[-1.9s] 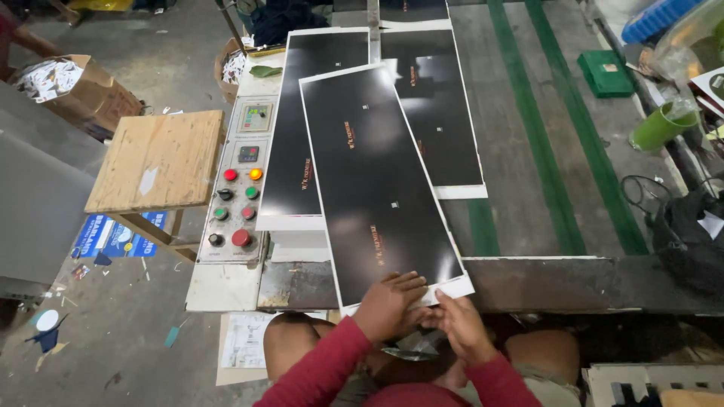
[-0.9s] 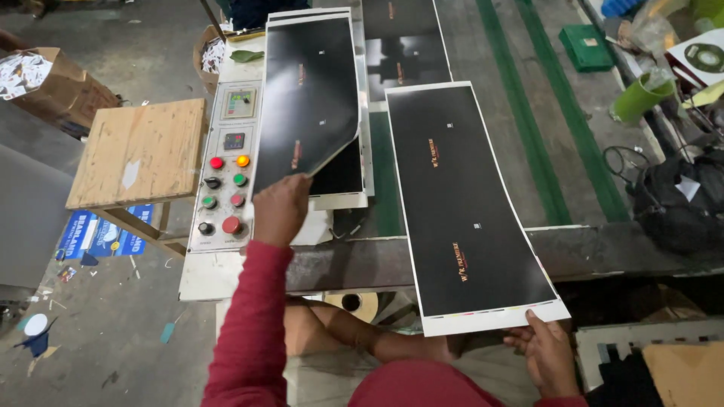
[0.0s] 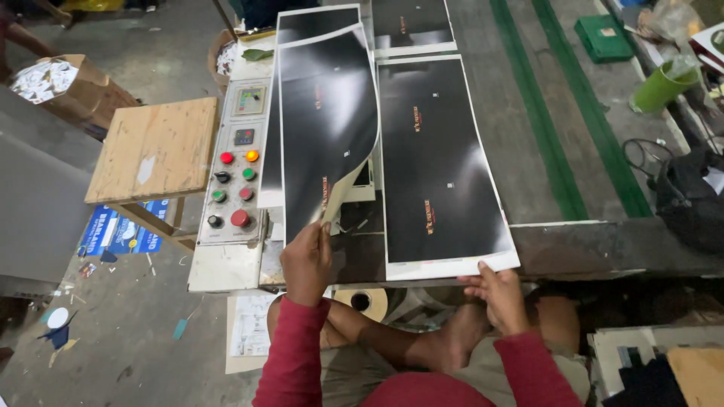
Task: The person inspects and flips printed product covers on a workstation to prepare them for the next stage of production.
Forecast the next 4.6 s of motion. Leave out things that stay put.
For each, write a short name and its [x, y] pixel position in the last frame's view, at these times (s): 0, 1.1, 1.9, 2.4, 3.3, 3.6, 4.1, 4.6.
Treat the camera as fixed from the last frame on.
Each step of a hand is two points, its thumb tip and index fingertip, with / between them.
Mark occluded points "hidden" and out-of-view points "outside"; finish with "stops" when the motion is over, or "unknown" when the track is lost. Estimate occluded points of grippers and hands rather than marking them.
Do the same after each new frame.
black printed cover sheet: [439, 164] [398, 14] [398, 14] [398, 14] [398, 14] [398, 14] hidden hidden
black printed cover sheet: [326, 130] [415, 183] [462, 198] [458, 194] [424, 148] [424, 131] [408, 89] [372, 7]
black printed cover sheet: [315, 21] [315, 21] [314, 84] [322, 122] [304, 155] [320, 173] [315, 176] [392, 150]
left hand: [325, 225]/[323, 224] [385, 234]/[388, 219] [308, 165]/[303, 168] [333, 208]/[332, 210] [346, 233]/[344, 228] [378, 252]/[376, 244] [376, 253]/[374, 244] [439, 272]/[436, 257]
right hand: [482, 263]/[475, 264] [482, 278]/[477, 273] [533, 302]/[522, 302] [518, 308]/[513, 302] [472, 235]/[467, 235] [467, 262]/[461, 249] [431, 175]/[445, 149] [462, 253]/[453, 250]

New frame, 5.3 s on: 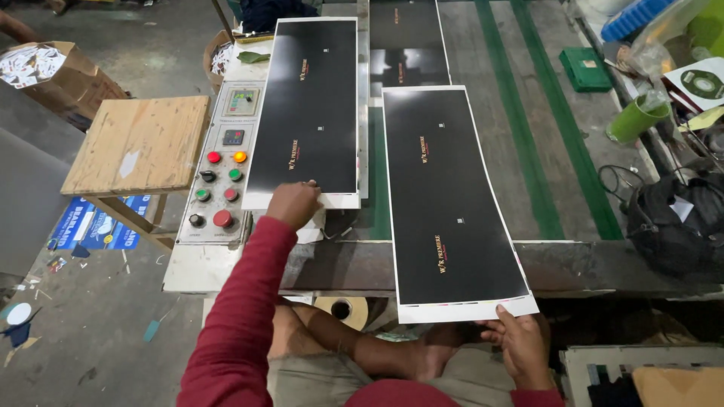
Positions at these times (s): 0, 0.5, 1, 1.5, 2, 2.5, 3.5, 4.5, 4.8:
black printed cover sheet: [450, 201] [427, 196] [407, 158] [404, 111] [404, 111] [404, 111] [404, 111] [404, 111] hidden
black printed cover sheet: [309, 107] [308, 107] [298, 111] [293, 99] [361, 180] [441, 197] [432, 192] [405, 33] [405, 33]
black printed cover sheet: hidden hidden hidden hidden [288, 138] [319, 128] [321, 125] [344, 164] [378, 168]
left hand: [320, 206]/[313, 200] [310, 184]/[307, 188] [310, 179]/[302, 182] [299, 151]/[303, 153] [412, 290]/[409, 272] [349, 241]/[337, 205] [314, 221]/[313, 218] [392, 275]/[393, 262] [373, 249]/[374, 239]
right hand: [500, 306]/[493, 303] [474, 300]/[467, 298] [462, 242]/[456, 243] [459, 272]/[453, 258] [420, 269]/[407, 271] [513, 299]/[511, 291] [475, 302]/[467, 299] [427, 269]/[422, 255] [452, 267]/[448, 266]

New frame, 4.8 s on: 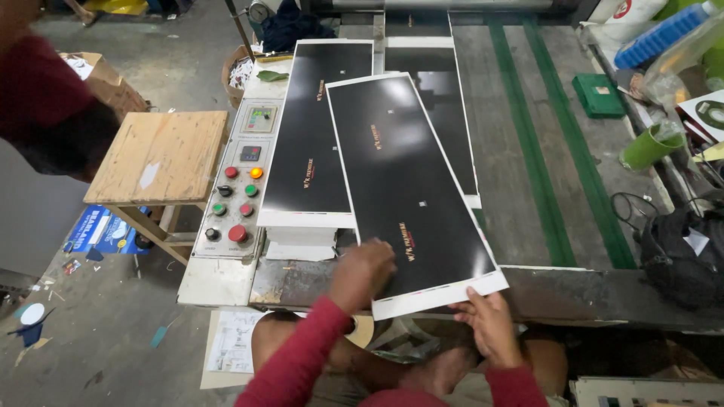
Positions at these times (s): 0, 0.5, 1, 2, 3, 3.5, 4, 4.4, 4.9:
black printed cover sheet: [407, 190] [470, 215] [476, 213] [449, 180] [443, 67] stops
black printed cover sheet: [311, 127] [311, 127] [333, 102] [349, 141] [401, 188] [460, 223] [478, 220] [476, 207] [445, 190]
black printed cover sheet: hidden hidden [333, 119] [333, 119] [333, 119] [333, 119] [342, 101] [357, 138] [343, 152]
left hand: [391, 266]/[392, 256] [343, 227]/[338, 196] [326, 158]/[326, 156] [359, 229]/[359, 225] [401, 265]/[402, 252] [346, 228]/[340, 194] [328, 160]/[330, 158] [365, 229]/[364, 224] [368, 240]/[365, 236]
right hand: [470, 288]/[465, 286] [532, 326]/[526, 320] [523, 335]/[518, 331] [477, 283]/[474, 281] [468, 293]/[461, 291] [535, 334]/[528, 329] [534, 346]/[528, 342] [514, 336]/[507, 332] [484, 301]/[478, 298]

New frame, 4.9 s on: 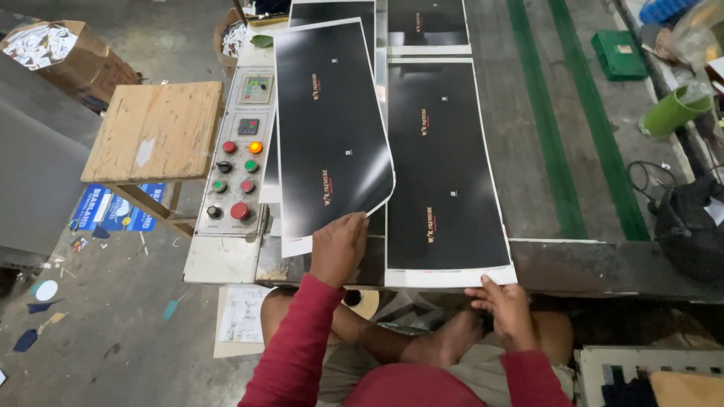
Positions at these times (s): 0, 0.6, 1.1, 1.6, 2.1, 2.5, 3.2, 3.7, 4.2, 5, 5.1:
black printed cover sheet: [441, 170] [442, 26] [442, 26] [442, 26] [442, 26] [442, 26] [442, 26] [442, 26] hidden hidden hidden
black printed cover sheet: [331, 130] [320, 149] [391, 179] [455, 200] [473, 202] [476, 198] [450, 152] outside stops
black printed cover sheet: [328, 11] [328, 11] [328, 11] [328, 11] [324, 91] [331, 81] [325, 100] [312, 87] [333, 108] [465, 186] [476, 189]
black printed cover sheet: hidden hidden hidden hidden hidden hidden hidden [344, 157] [344, 157] [321, 96] [321, 95]
left hand: [365, 221]/[361, 216] [386, 239]/[384, 230] [411, 256]/[409, 242] [345, 208]/[342, 176] [335, 209]/[336, 172] [318, 156]/[316, 159] [335, 205]/[332, 193] [315, 152]/[314, 146] [359, 199]/[357, 188] [359, 222]/[333, 178] [354, 223]/[333, 182]
right hand: [485, 277]/[479, 274] [475, 258]/[471, 247] [471, 279]/[461, 275] [535, 312]/[526, 310] [538, 321]/[526, 321] [524, 322]/[513, 320] [482, 249]/[476, 246] [473, 236]/[483, 218] [450, 185]/[468, 160] [524, 296]/[518, 293] [532, 304]/[528, 297]

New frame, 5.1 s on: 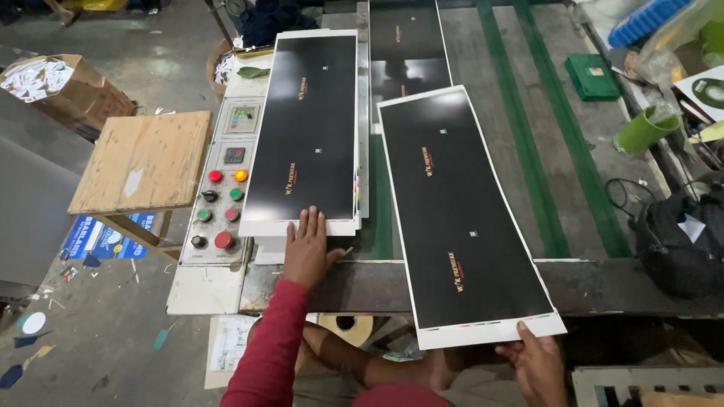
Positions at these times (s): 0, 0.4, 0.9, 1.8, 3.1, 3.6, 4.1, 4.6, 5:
black printed cover sheet: [458, 215] [455, 218] [422, 203] [396, 62] [396, 62] [396, 62] [396, 62] [396, 62] hidden
black printed cover sheet: [305, 127] [310, 130] [313, 151] [331, 190] [448, 231] [437, 223] [411, 183] [396, 71] [396, 71]
black printed cover sheet: hidden hidden [305, 51] [305, 51] [311, 128] [317, 137] [309, 170] [342, 195] [380, 204]
left hand: [342, 250]/[320, 209] [316, 220]/[318, 215] [330, 238]/[328, 235] [401, 289]/[399, 277] [324, 227]/[318, 209] [324, 218]/[324, 219] [341, 253]/[339, 250] [399, 291]/[399, 279] [399, 289]/[398, 273]
right hand: [523, 324]/[519, 318] [514, 332]/[508, 328] [468, 306]/[462, 302] [412, 294]/[402, 286] [516, 343]/[507, 345] [499, 332]/[489, 333] [471, 266]/[465, 268] [436, 307]/[432, 295] [460, 298]/[451, 294]

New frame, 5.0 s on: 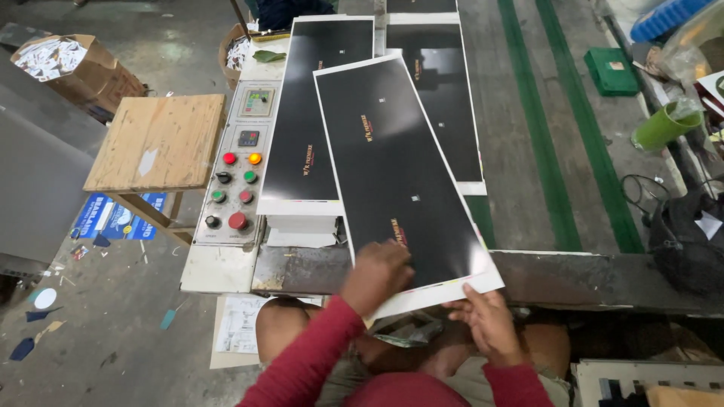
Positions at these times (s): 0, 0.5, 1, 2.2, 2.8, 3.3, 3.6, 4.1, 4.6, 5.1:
black printed cover sheet: [398, 183] [458, 216] [467, 219] [436, 161] [424, 41] stops
black printed cover sheet: [300, 113] [300, 113] [323, 99] [331, 153] [360, 171] [395, 189] [435, 215] [470, 224] [461, 217] [436, 172]
black printed cover sheet: hidden hidden [328, 32] [328, 32] [328, 32] [328, 32] [328, 32] [326, 92] [333, 134] [330, 153]
left hand: [409, 273]/[408, 256] [344, 219]/[337, 187] [322, 161]/[320, 162] [356, 239]/[355, 235] [410, 275]/[407, 267] [388, 257]/[389, 247] [344, 225]/[333, 186] [317, 168]/[314, 170] [349, 223]/[349, 220] [358, 245]/[357, 240]
right hand: [468, 285]/[460, 281] [528, 327]/[519, 324] [532, 336]/[524, 336] [476, 257]/[470, 256] [433, 291]/[425, 282] [472, 289]/[465, 285] [520, 317]/[514, 314] [540, 343]/[531, 340] [524, 335]/[515, 333] [479, 273]/[474, 271]

